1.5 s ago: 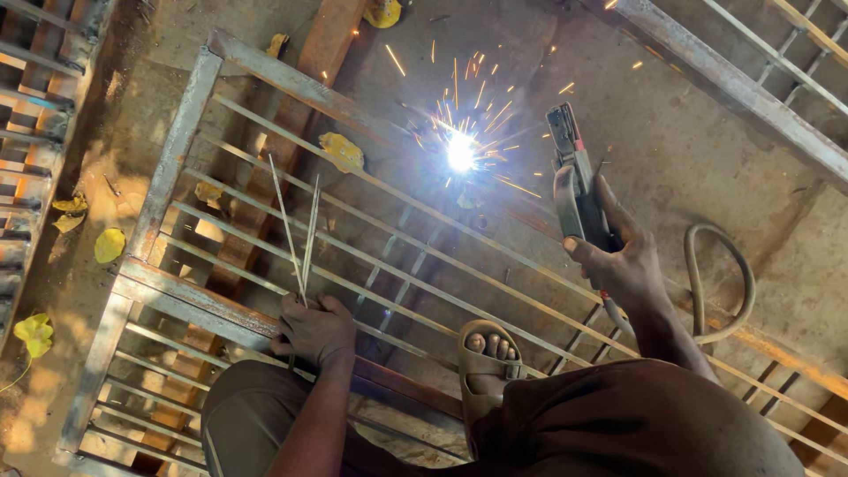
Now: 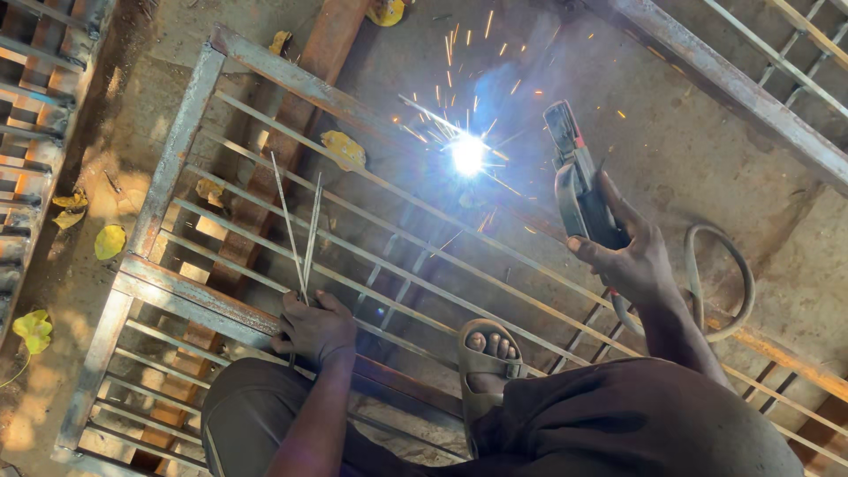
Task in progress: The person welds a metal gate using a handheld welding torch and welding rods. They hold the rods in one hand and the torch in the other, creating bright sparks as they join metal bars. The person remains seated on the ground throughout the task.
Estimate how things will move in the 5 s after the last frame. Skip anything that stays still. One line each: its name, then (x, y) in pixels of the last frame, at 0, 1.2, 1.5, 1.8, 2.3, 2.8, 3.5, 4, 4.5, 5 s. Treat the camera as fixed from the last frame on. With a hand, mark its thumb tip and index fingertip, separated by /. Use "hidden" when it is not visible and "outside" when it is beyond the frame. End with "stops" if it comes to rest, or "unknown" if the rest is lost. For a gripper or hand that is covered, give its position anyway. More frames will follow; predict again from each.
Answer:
welding electrode holder with red tip: (578, 183) (575, 182) (575, 185) (573, 184) (573, 184) (578, 182) (621, 174) (472, 140) (355, 91) (322, 34)
bunch of welding rods: (302, 256) (302, 256) (302, 256) (303, 256) (304, 255) (309, 252) (336, 235) (341, 227) (355, 232) (351, 235)
left hand: (320, 293)/(289, 292) (324, 293)/(292, 294) (320, 291)/(289, 292) (322, 294)/(289, 291) (325, 295)/(287, 285) (331, 295)/(296, 283) (353, 279)/(319, 265) (364, 272)/(326, 256) (375, 283)/(341, 268) (369, 283)/(337, 269)
right hand: (573, 246)/(605, 177) (568, 250)/(603, 174) (565, 255)/(600, 177) (564, 258)/(599, 180) (566, 256)/(602, 180) (569, 252)/(605, 176) (608, 221)/(626, 161) (529, 127)/(478, 131) (327, 141)/(375, 80) (345, 98)/(351, 30)

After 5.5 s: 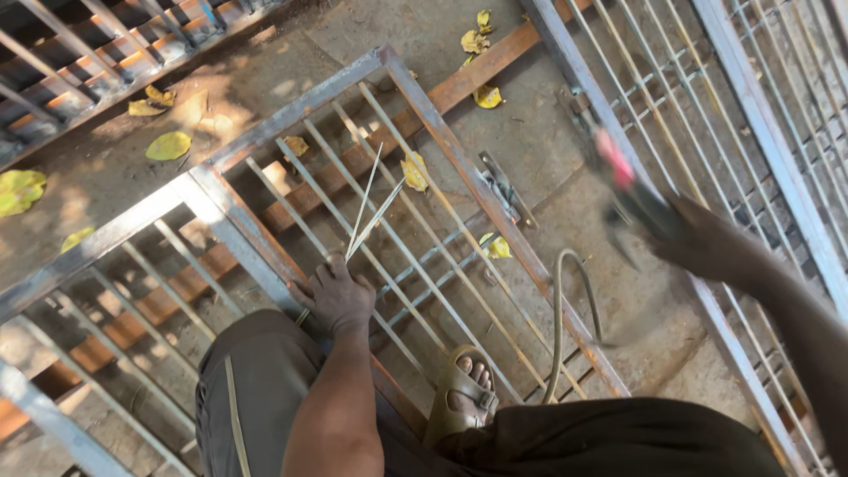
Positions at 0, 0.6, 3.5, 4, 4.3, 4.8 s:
welding electrode holder with red tip: (628, 186) (596, 277) (589, 234) stops
bunch of welding rods: (359, 236) (342, 227) (355, 229) (353, 231) (353, 226) (346, 222)
left hand: (355, 280)/(334, 257) (333, 255)/(326, 248) (358, 248)/(327, 232) (358, 264)/(328, 236) (358, 261)/(328, 233) (348, 245)/(320, 227)
right hand: (653, 251)/(659, 200) (581, 295)/(604, 287) unknown

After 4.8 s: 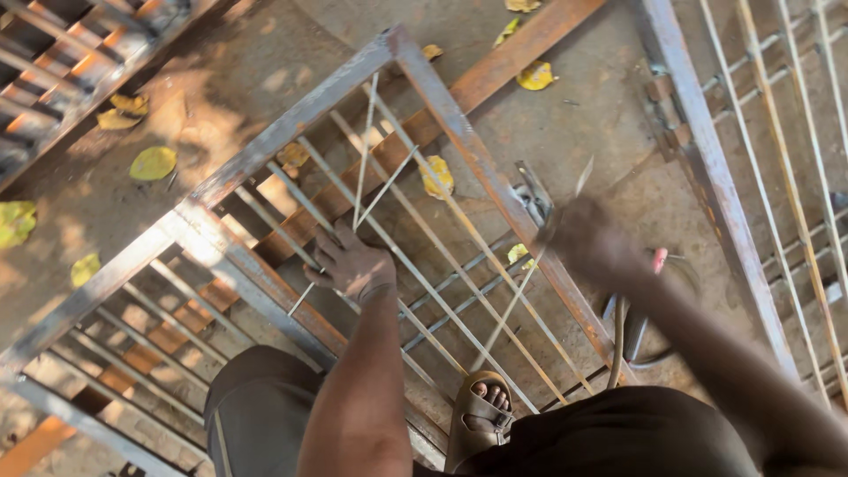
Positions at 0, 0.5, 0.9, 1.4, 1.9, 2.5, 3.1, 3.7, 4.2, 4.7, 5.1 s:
welding electrode holder with red tip: (643, 302) (647, 285) (646, 285) (729, 183) (528, 76) (482, 61) (479, 64) (483, 62) (471, 68) stops
single welding rod: (510, 307) (471, 321) stops
left hand: (365, 236)/(334, 220) (366, 244)/(327, 216) (360, 242)/(328, 214) (366, 242)/(336, 216) (370, 250)/(338, 219) (373, 251)/(341, 221) (373, 254)/(344, 220) (375, 250)/(345, 221) (377, 250)/(348, 223) (365, 238)/(346, 218) (362, 236)/(348, 221)
right hand: (561, 245)/(539, 239) (646, 279)/(698, 277) (627, 310)/(639, 306) (721, 171)/(721, 157) (521, 139)/(564, 46) (486, 137)/(521, 42) (483, 142)/(519, 50) (483, 143)/(524, 53) (474, 142)/(514, 53) (476, 137)/(495, 69) (478, 138)/(489, 78)

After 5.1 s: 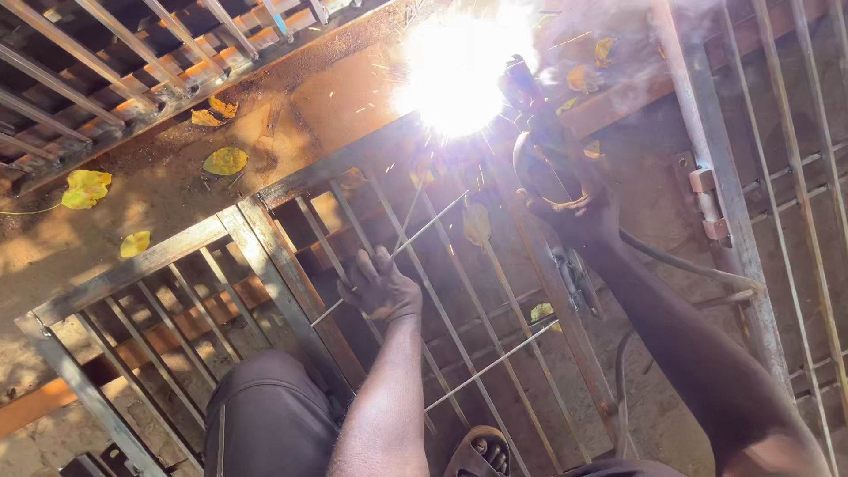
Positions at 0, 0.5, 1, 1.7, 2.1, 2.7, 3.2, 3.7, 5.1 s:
left hand: (389, 265)/(379, 249) (392, 269)/(379, 244) (403, 280)/(376, 248) (401, 282)/(377, 251) (396, 278)/(376, 248) stops
right hand: (523, 194)/(544, 143) (524, 197)/(571, 128) (525, 196)/(573, 126) (523, 197)/(572, 129) (523, 199)/(570, 131) (526, 201)/(566, 128) stops

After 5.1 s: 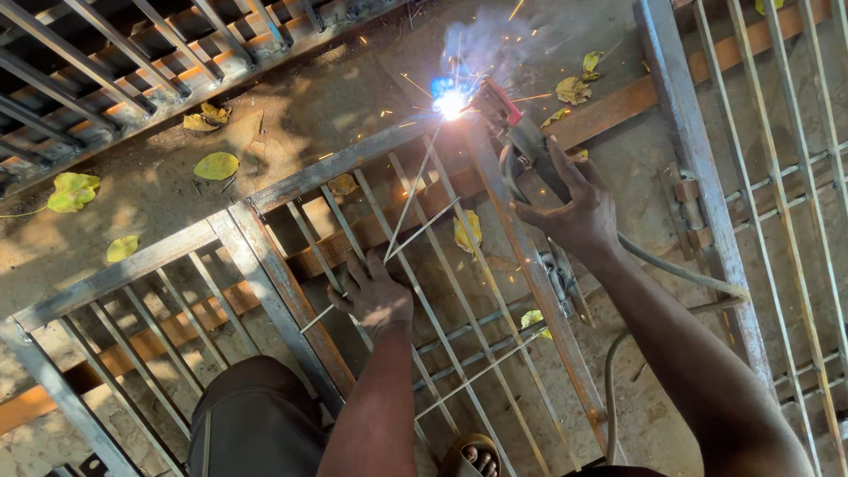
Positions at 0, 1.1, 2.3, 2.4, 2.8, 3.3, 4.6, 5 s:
welding electrode holder with red tip: (525, 140) (522, 144) hidden hidden (734, 366) (707, 349) (544, 308) (500, 351)
bunch of welding rods: (394, 248) (393, 248) (398, 204) (398, 202) (397, 235) (473, 333) (149, 298) (190, 292)
single welding rod: (481, 374) (481, 374) (481, 374) (481, 374) (481, 374) (477, 345) hidden hidden
left hand: (388, 280)/(365, 252) (390, 277)/(367, 254) (390, 226)/(378, 216) (389, 227)/(381, 217) (363, 268)/(365, 262) (455, 355)/(457, 336) (120, 315)/(117, 297) (182, 326)/(173, 306)
right hand: (517, 209)/(554, 137) (516, 210)/(552, 139) outside outside (641, 467)/(688, 439) (604, 373)/(638, 347) (539, 349)/(557, 331) (482, 383)/(500, 322)

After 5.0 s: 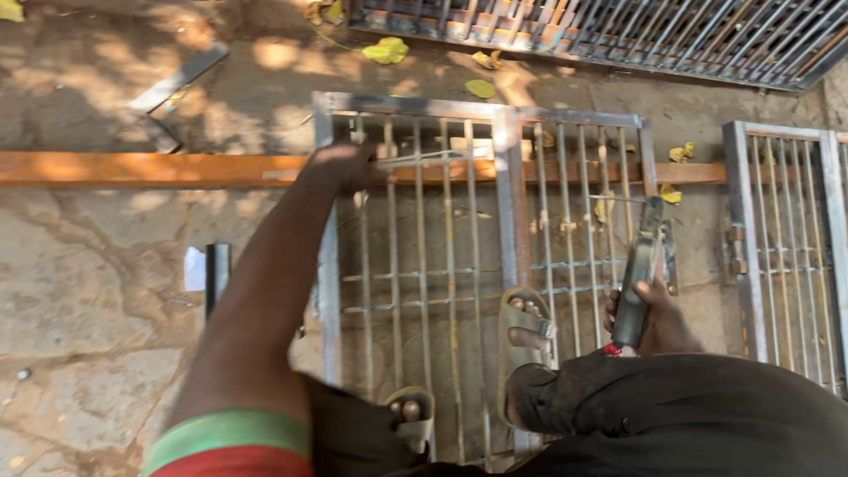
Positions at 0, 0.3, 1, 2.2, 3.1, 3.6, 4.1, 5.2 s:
welding electrode holder with red tip: (639, 276) (614, 159) (521, 143) stops
bunch of welding rods: (408, 159) (421, 187) (350, 207) (382, 208) (379, 206) (376, 205) (370, 207) (366, 209)
left hand: (390, 180)/(372, 168) (399, 201)/(383, 200) (316, 307)/(293, 308) (338, 290)/(318, 283) (337, 289)/(316, 281) (335, 285)/(317, 278) (331, 288)/(309, 282) (328, 292)/(303, 288)
right hand: (633, 286)/(627, 267) (606, 215)/(632, 162) (516, 195)/(543, 143) stops

